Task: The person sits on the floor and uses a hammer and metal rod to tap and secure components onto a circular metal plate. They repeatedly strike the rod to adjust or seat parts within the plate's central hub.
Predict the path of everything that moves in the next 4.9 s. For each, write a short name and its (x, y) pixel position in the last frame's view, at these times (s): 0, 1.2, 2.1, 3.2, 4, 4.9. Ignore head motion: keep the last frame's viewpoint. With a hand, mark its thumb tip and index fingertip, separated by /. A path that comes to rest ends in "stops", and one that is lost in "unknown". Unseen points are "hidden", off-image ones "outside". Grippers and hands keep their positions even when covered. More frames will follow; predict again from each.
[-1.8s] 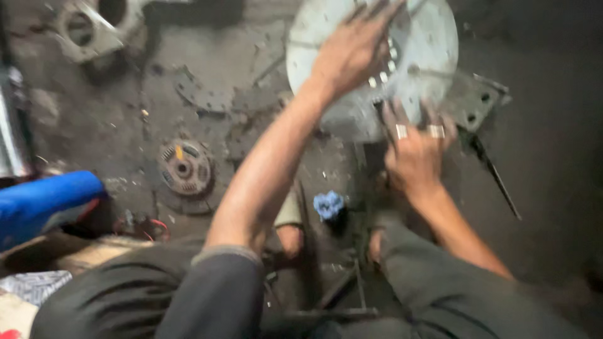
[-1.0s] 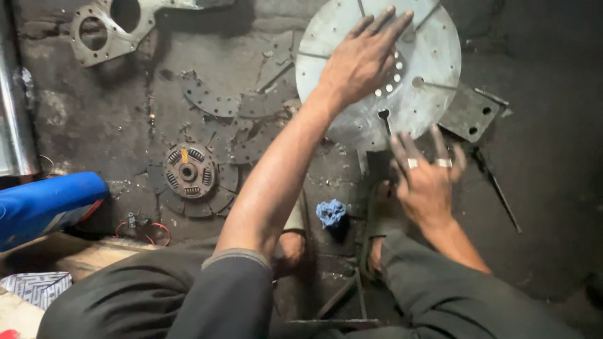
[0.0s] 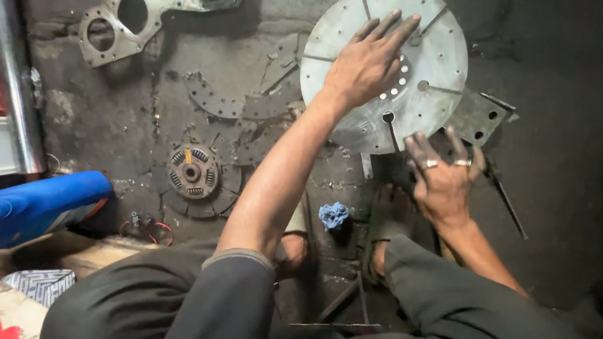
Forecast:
large slotted metal clutch disc: (384, 73) (381, 67) (380, 62) (382, 70) (372, 65) (375, 72)
small piece of sandpaper: hidden hidden (400, 112) hidden hidden (420, 105)
left hand: (392, 52)/(411, 2) (395, 54)/(413, 5) (396, 61)/(407, 17) (398, 56)/(415, 11) stops
right hand: (409, 153)/(403, 128) (407, 129)/(394, 109) (408, 142)/(396, 111) (423, 124)/(420, 92) (433, 129)/(418, 95) (434, 128)/(422, 101)

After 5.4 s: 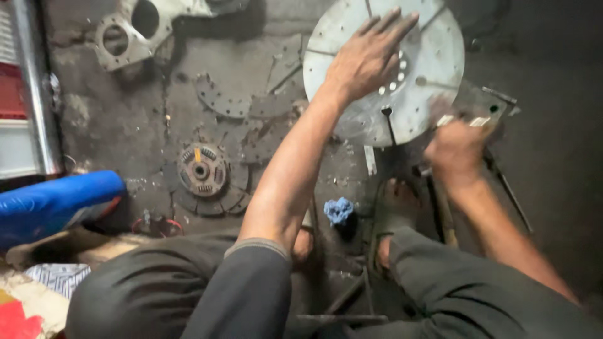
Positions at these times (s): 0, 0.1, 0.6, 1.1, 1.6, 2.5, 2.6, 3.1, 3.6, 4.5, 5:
large slotted metal clutch disc: (383, 66) (378, 78) (376, 70) (377, 72) (374, 71) (374, 69) (376, 71) (375, 72) (381, 70) (380, 79) (378, 78)
small piece of sandpaper: (409, 136) (406, 143) (439, 116) (423, 143) (433, 114) (433, 107) (402, 136) (428, 114) (397, 135) hidden hidden
left hand: (391, 66)/(408, 21) (390, 65)/(409, 19) (387, 66)/(406, 25) (384, 60)/(405, 18) (389, 65)/(408, 22) (389, 67)/(405, 25) (386, 57)/(409, 13) (385, 65)/(403, 22) (380, 100)/(413, 65) (385, 77)/(405, 55) (385, 71)/(406, 49)
right hand: (434, 134)/(428, 104) (425, 154)/(412, 124) (438, 154)/(422, 129) (435, 162)/(418, 131) (438, 132)/(420, 112) (423, 145)/(417, 112) (414, 149)/(405, 119) (439, 142)/(422, 114) (410, 161)/(395, 136) (405, 136)/(389, 113) (379, 141)/(375, 126)

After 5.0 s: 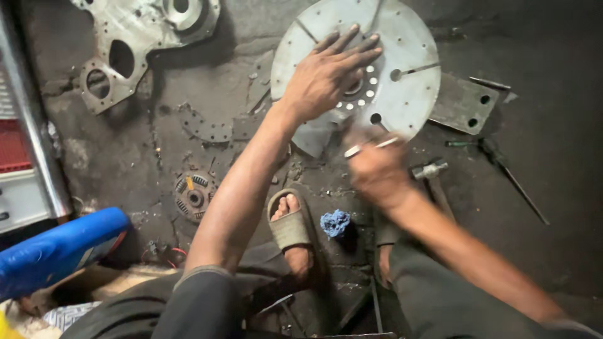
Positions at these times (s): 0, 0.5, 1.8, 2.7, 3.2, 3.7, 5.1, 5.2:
left hand: (360, 73)/(380, 46) (361, 75)/(379, 48) (361, 82)/(379, 50) (358, 98)/(352, 63) (361, 100)/(351, 64) (359, 94)/(363, 60) (357, 91)/(367, 54) (365, 90)/(366, 58)
right hand: (364, 147)/(356, 133) (375, 154)/(352, 128) (376, 140)/(349, 129) (392, 140)/(370, 126) (396, 157)/(380, 137) (394, 165)/(375, 151) (424, 147)/(426, 152) (431, 136)/(432, 137)

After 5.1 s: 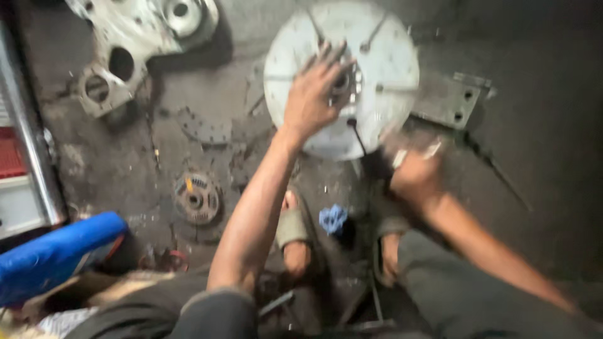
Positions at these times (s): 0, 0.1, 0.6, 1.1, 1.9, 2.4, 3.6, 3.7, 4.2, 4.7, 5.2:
small piece of sandpaper: hidden hidden hidden hidden hidden hidden hidden hidden hidden (387, 120) (359, 135)
left hand: (349, 89)/(357, 54) (357, 88)/(356, 58) (351, 92)/(354, 61) (355, 94)/(354, 62) (354, 95)/(354, 63) (354, 93)/(353, 61) (352, 94)/(357, 62) (354, 93)/(358, 63) (351, 94)/(355, 63) (327, 75)/(327, 50) (274, 86)/(286, 83)
right hand: (415, 142)/(418, 147) (421, 132)/(422, 133) (391, 129)/(381, 101) (403, 128)/(395, 106) (397, 129)/(392, 104) (421, 128)/(415, 106) (389, 176)/(380, 166) (386, 180)/(376, 171) (391, 161)/(379, 143) (394, 142)/(382, 124) (365, 136)/(348, 123)

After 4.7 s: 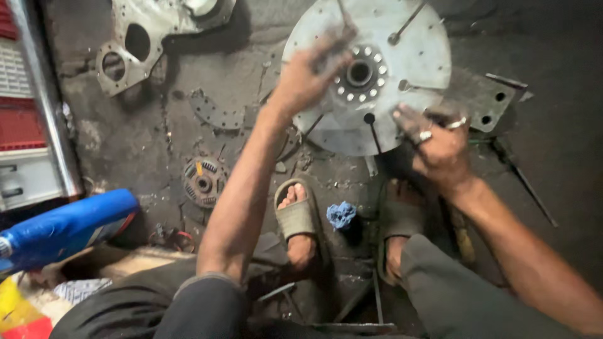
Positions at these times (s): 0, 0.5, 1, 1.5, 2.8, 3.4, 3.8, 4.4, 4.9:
large slotted metal clutch disc: (363, 73) (361, 71) (361, 69) (368, 59) (392, 93) (355, 66) (353, 68) (353, 76) (354, 75)
small piece of sandpaper: (403, 117) (374, 130) (343, 144) hidden (472, 144) (439, 135) (395, 118) (383, 140) (402, 120)
left hand: (345, 66)/(346, 40) (290, 75)/(302, 72) (292, 73)/(304, 63) (291, 80)/(303, 70) (394, 161)/(417, 137) (313, 139)/(339, 111) (363, 70)/(356, 26) (370, 76)/(371, 40) (373, 77)/(372, 37)
right hand: (409, 140)/(399, 120) (379, 131)/(363, 118) (369, 134)/(353, 120) (382, 136)/(367, 116) (490, 135)/(474, 117) (449, 136)/(448, 123) (410, 128)/(391, 105) (412, 125)/(394, 110) (422, 139)/(417, 129)

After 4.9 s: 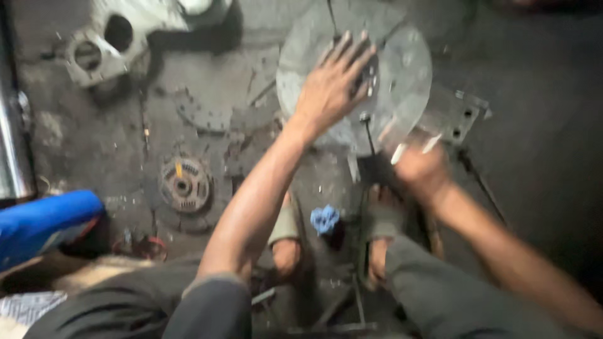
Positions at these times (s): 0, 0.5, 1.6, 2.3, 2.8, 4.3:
small piece of sandpaper: (397, 125) (413, 109) (391, 105) (391, 117) (401, 107) (403, 88)
left hand: (372, 81)/(375, 42) (370, 81)/(372, 44) (366, 97)/(383, 60) (366, 96)/(385, 59) (363, 100)/(388, 64) (367, 95)/(390, 60)
right hand: (411, 145)/(407, 135) (416, 122)/(421, 107) (393, 125)/(379, 112) (394, 133)/(381, 110) (402, 121)/(388, 104) (383, 129)/(414, 87)

